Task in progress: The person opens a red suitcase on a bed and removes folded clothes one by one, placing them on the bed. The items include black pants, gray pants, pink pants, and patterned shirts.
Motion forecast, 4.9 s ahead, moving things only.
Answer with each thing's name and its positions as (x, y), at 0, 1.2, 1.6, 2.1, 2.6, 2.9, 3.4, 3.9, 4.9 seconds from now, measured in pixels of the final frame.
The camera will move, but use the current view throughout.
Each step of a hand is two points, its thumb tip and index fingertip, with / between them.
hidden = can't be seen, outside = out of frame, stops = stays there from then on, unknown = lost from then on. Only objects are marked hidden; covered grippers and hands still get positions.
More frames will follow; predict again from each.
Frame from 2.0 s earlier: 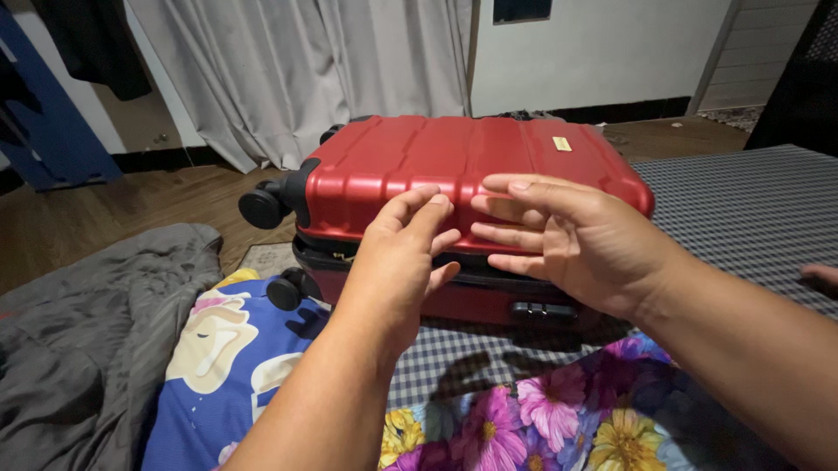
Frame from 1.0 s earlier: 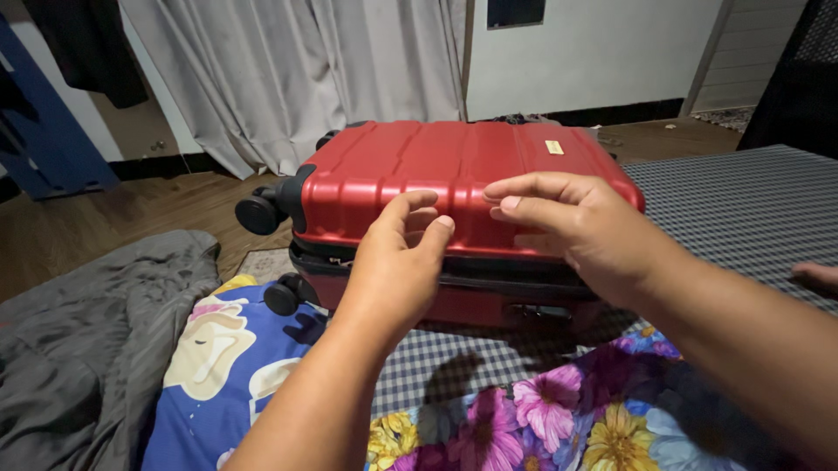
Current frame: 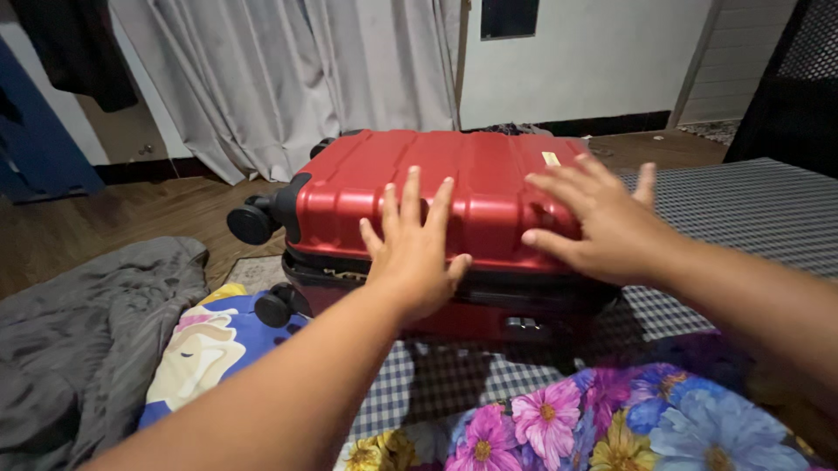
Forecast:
red hard-shell suitcase: (452, 224) (447, 232) (432, 251) (408, 263) (413, 270) (425, 258) (432, 236) (443, 232) (450, 224)
left hand: (466, 263)/(446, 179) (444, 334)/(401, 256) (360, 356)/(318, 278) (360, 245)/(307, 273) (362, 245)/(338, 317) (400, 230)/(343, 289) (493, 220)/(421, 297) (378, 178)/(355, 160) (341, 190)/(301, 163)
right hand: (533, 243)/(535, 178) (603, 193)/(600, 230) (510, 265)/(510, 304) (434, 302)/(464, 347) (542, 189)/(540, 200) (553, 181)/(558, 191) (493, 219)/(494, 200) (469, 308)/(497, 208) (518, 310)/(537, 202)

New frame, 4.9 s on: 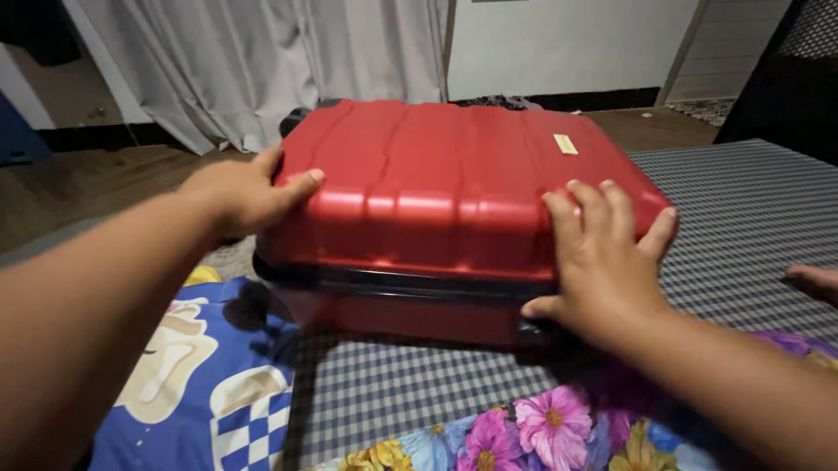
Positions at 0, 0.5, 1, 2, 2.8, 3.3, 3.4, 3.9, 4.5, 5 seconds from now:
red hard-shell suitcase: (452, 216) (436, 243) (452, 251) (451, 261) (469, 265) (476, 251) (476, 254) (473, 256) (462, 251) (456, 262)
left hand: (323, 176)/(275, 143) (429, 273)/(337, 223) (403, 258)/(397, 260) (296, 256)/(255, 217) (300, 285)/(273, 235) (586, 342)/(526, 241) (657, 406)/(579, 269) (686, 438)/(559, 341) (500, 395)/(451, 346) (292, 251)/(266, 203)
right hand: (529, 312)/(553, 191) (611, 226)/(601, 153) (444, 292)/(448, 244) (554, 417)/(520, 333) (577, 283)/(625, 233) (626, 187)/(606, 202) (620, 178)/(596, 190) (601, 159)/(604, 216) (504, 196)/(528, 136) (425, 292)/(404, 207)

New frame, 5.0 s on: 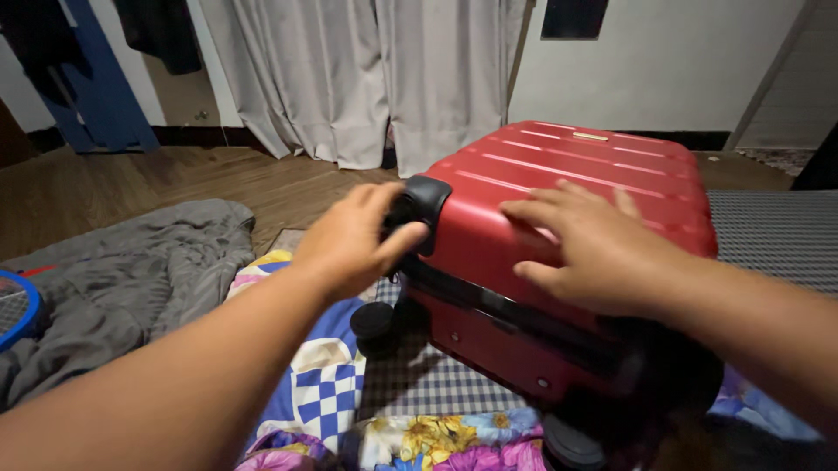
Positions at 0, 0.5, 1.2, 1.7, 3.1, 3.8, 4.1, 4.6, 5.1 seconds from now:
red hard-shell suitcase: (550, 255) (551, 256) (545, 250) (539, 260) (548, 260) (524, 239) (540, 241) (546, 237) (526, 254)
left hand: (413, 231)/(391, 191) (381, 163)/(393, 171) (384, 277)/(399, 264) (353, 306)/(364, 286) (592, 366)/(620, 237) (492, 307)/(531, 208) (594, 234)/(572, 182) (553, 298)/(577, 226) (372, 303)/(416, 226)
right hand: (522, 276)/(507, 205) (576, 298)/(565, 206) (565, 289)/(561, 203) (559, 308)/(564, 219) (686, 224)/(662, 250) (652, 208)/(641, 248) (649, 234)/(641, 250) (682, 252)/(682, 259) (676, 202)/(697, 180)

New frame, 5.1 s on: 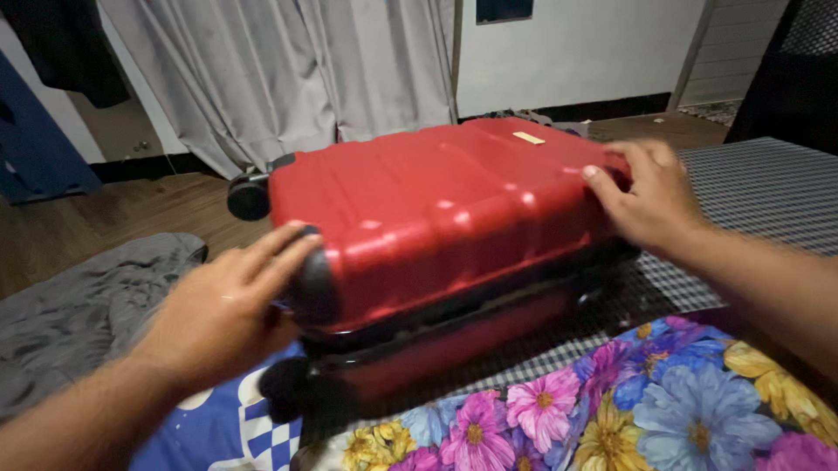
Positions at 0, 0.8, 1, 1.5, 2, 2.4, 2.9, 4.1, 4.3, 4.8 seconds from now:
red hard-shell suitcase: (445, 249) (461, 242) (461, 225) (443, 220) (448, 226) (443, 235) (437, 243) (421, 254) stops
left hand: (282, 322)/(315, 236) (363, 356)/(379, 255) (342, 322)/(353, 230) (373, 265)/(315, 177) (464, 253)/(448, 271) (343, 219)/(372, 261) (384, 208)/(352, 268) (310, 203)/(331, 234) (307, 201)/(331, 233) (295, 204)/(311, 234)
right hand: (593, 176)/(613, 152) (567, 163)/(587, 193) (571, 161)/(596, 191) (611, 198)/(598, 223) (588, 268)/(599, 269) (533, 333)/(516, 332) (621, 221)/(612, 223) (532, 247)/(514, 248) (539, 244)/(529, 243) (563, 257)/(571, 261)

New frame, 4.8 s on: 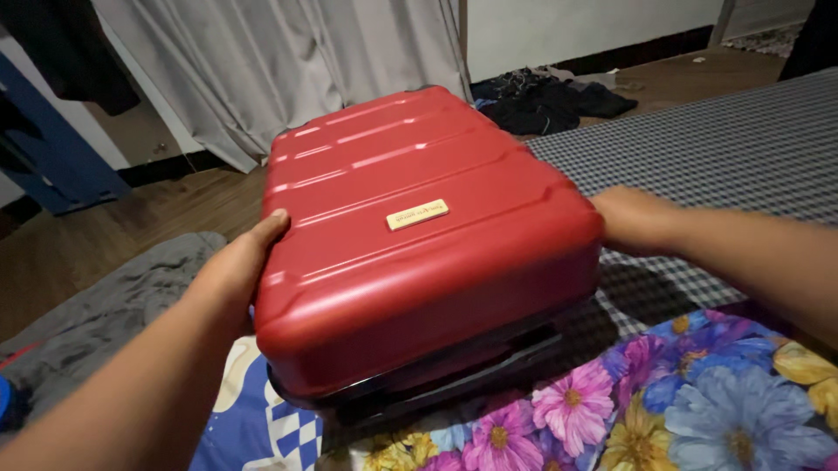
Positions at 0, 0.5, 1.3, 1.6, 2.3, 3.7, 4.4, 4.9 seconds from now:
red hard-shell suitcase: (422, 249) (425, 244) (418, 241) (411, 240) (403, 227) (374, 236) (377, 242) (391, 239)
left hand: (287, 207)/(311, 235) (442, 374)/(462, 251) (389, 365)/(419, 248) (378, 359)/(401, 249) (542, 327)/(589, 279) (430, 376)/(471, 307) (474, 352)/(424, 241) (468, 351)/(421, 239)
right hand: (581, 233)/(591, 236) (583, 234)/(575, 226) (602, 253)/(570, 247) (595, 270)/(604, 275) (587, 254)/(586, 255) (509, 310)/(520, 320) (520, 309)/(544, 329) (525, 321)/(543, 334)

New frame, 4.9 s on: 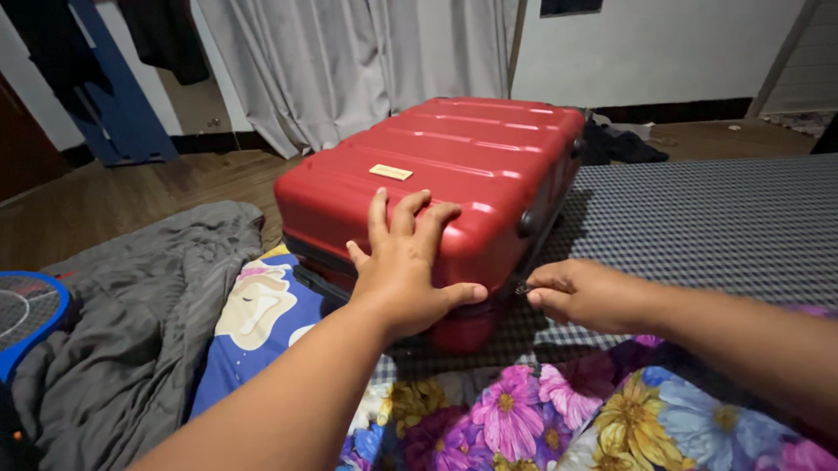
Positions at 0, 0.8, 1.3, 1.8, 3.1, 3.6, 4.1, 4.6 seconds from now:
red hard-shell suitcase: (429, 207) (425, 204) (423, 197) (420, 202) (418, 199) (432, 178) (479, 182) (495, 208)
left hand: (483, 300)/(457, 207) (462, 324)/(462, 212) (452, 236)/(409, 183) (266, 167)/(288, 199) (248, 157)/(271, 173) (259, 32)/(283, 35) outside outside
right hand: (530, 298)/(543, 312) (524, 294)/(534, 309) (524, 296)/(519, 301) (549, 197)/(548, 208) (514, 179)/(528, 175) (536, 135)/(533, 135) (443, 87)/outside (458, 113)/outside

